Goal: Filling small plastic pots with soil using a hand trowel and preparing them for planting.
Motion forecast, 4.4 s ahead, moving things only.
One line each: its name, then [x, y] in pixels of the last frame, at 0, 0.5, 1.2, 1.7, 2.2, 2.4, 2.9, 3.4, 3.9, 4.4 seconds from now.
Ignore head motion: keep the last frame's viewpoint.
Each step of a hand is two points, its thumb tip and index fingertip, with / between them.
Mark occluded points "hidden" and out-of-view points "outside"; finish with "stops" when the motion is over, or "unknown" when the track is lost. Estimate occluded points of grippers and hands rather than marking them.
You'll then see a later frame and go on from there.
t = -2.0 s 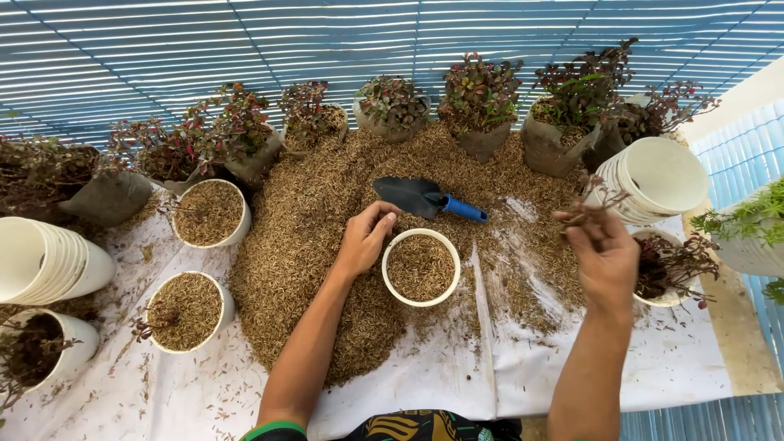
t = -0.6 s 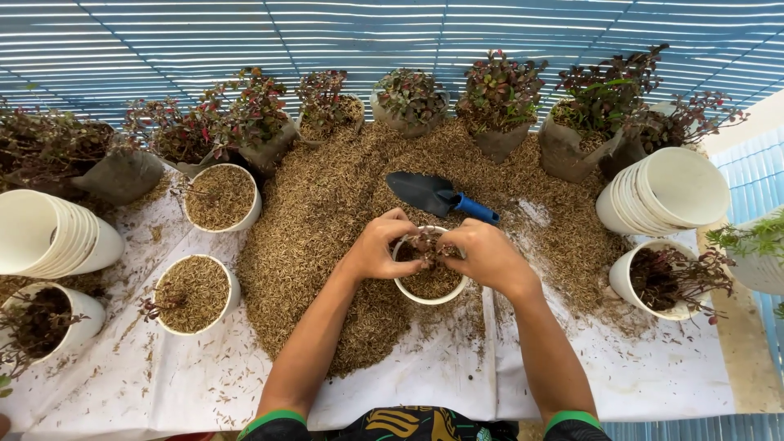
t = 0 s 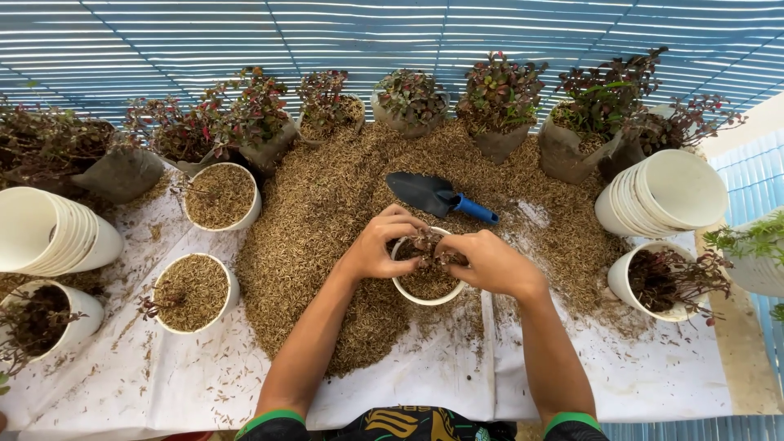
black hand trowel with blue handle: [441, 197] [441, 198] [484, 222] [513, 235] [478, 223] [477, 219] [490, 229] [489, 229] [477, 242] [517, 216]
right hand: [447, 269]/[433, 251] [462, 219]/[455, 193] [510, 234]/[495, 220] [526, 240]/[534, 241] [480, 231]/[495, 239] [475, 224]/[491, 233] [492, 226]/[515, 233] [494, 231]/[510, 228] [482, 244]/[495, 244] [520, 218]/[537, 224]

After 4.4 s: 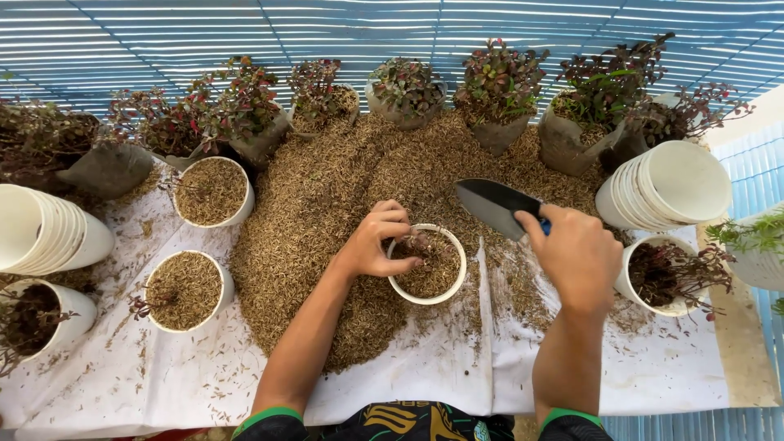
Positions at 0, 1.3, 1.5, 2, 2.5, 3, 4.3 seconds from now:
black hand trowel with blue handle: [517, 211] [490, 233] [490, 234] [496, 235] [469, 214] [491, 214] [466, 212]
left hand: [423, 262]/[410, 247] [401, 235]/[416, 226] [407, 235]/[419, 225] [402, 231]/[418, 234] [407, 231]/[419, 228] [409, 236]/[416, 226] [406, 234]/[414, 232]
right hand: [521, 212]/[538, 219] [492, 236]/[517, 242] [496, 235]/[518, 242] [500, 235]/[523, 239] [469, 230]/[485, 233] [491, 217]/[510, 227] [460, 225]/[475, 230]

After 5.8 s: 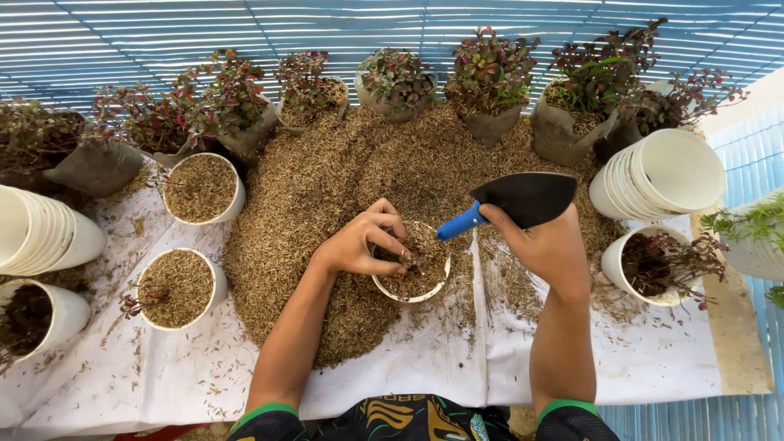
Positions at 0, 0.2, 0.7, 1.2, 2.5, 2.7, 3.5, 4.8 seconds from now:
black hand trowel with blue handle: [505, 203] [498, 209] [493, 204] [469, 192] [452, 187] [483, 182] [509, 208] [456, 298]
small reddish plant cutting: [410, 263] [412, 258] [415, 261] [413, 261] [414, 264] [409, 259] [416, 258] [394, 244]
left hand: [405, 268]/[411, 255] [406, 263]/[413, 252] [408, 264]/[410, 255] [406, 263]/[410, 254] [408, 264]/[412, 257] [406, 266]/[407, 256] [421, 286]/[419, 257] [411, 260]/[391, 247]
right hand: [481, 198]/[486, 202] [478, 218]/[487, 224] [468, 206]/[474, 215] [452, 196]/[454, 202] [446, 198]/[449, 193] [460, 187]/[468, 198] [486, 208]/[505, 227] [452, 292]/[439, 289]

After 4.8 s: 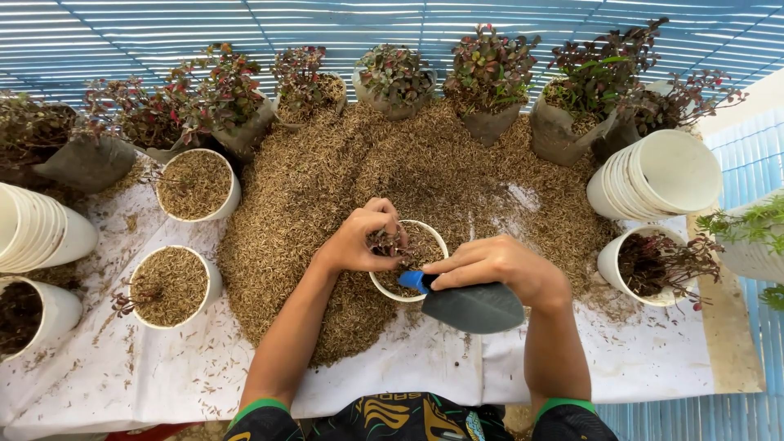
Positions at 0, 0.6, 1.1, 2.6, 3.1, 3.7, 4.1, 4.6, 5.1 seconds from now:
black hand trowel with blue handle: [453, 299] [472, 293] [485, 275] [488, 205] [488, 204] [488, 200] [489, 198] [480, 198] [478, 199]
small white plastic pot of soil: [408, 261] [408, 261] [408, 261] [415, 254] [413, 252] [412, 250] stops
small reddish plant cutting: [391, 244] [394, 248] [392, 249] [418, 242] stops
left hand: [408, 259]/[388, 246] [408, 261]/[387, 249] [408, 264]/[387, 251] [385, 235]/[399, 213] [389, 221]/[400, 204] [393, 216]/[401, 201] [388, 215]/[398, 198] stops
right hand: [449, 292]/[435, 289] [463, 292]/[444, 289] [483, 270]/[460, 268] [482, 203]/[519, 249] [482, 200]/[525, 243] [479, 195]/[519, 241] [478, 196]/[519, 242] [471, 194]/[511, 238] [474, 193]/[510, 237]

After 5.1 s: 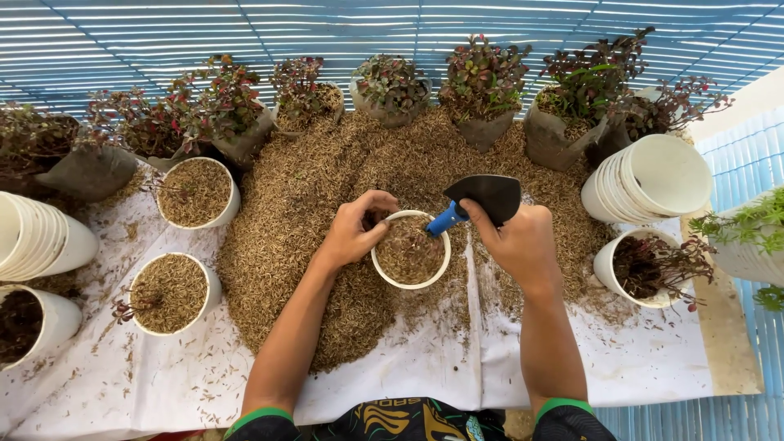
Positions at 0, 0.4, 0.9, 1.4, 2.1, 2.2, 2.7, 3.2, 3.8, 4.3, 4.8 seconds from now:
black hand trowel with blue handle: [473, 203] [474, 205] [473, 205] [474, 206] [474, 206] [474, 204] [476, 205] [474, 205] [469, 205] [504, 203] [470, 191]
right hand: [469, 197]/[504, 240] [468, 197]/[505, 239] [464, 203]/[505, 242] [469, 203]/[509, 242] [467, 203]/[498, 237] [465, 203]/[496, 238] [469, 200]/[501, 238] [468, 197]/[493, 229] [462, 200]/[469, 217] [509, 205]/[512, 212] [469, 195]/[485, 191]

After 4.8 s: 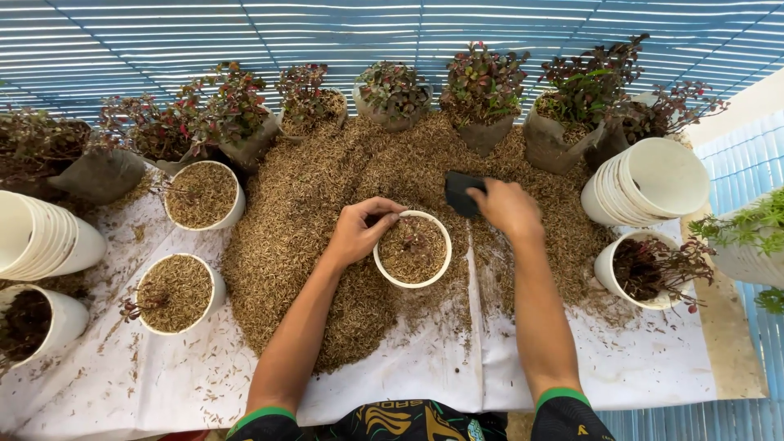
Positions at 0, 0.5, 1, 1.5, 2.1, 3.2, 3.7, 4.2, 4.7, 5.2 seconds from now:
black hand trowel with blue handle: [470, 194] [489, 210] [492, 221] [492, 224] [452, 211] [484, 203] [477, 194] [469, 210] [464, 187] [454, 195]
left hand: [395, 218]/[403, 211] [397, 228]/[404, 228] [415, 267]/[402, 226] [414, 261]/[404, 238] [415, 259]/[406, 237] [378, 237]/[388, 213] [381, 230]/[389, 208] [390, 219]/[391, 200] stops
right hand: [470, 198]/[485, 194] [484, 208]/[508, 208] [487, 218]/[510, 213] [492, 217]/[509, 215] [454, 213]/[471, 201] [483, 206]/[503, 210] [475, 195]/[490, 203] [466, 210]/[490, 207] [464, 189]/[491, 189] [444, 204]/[465, 207]

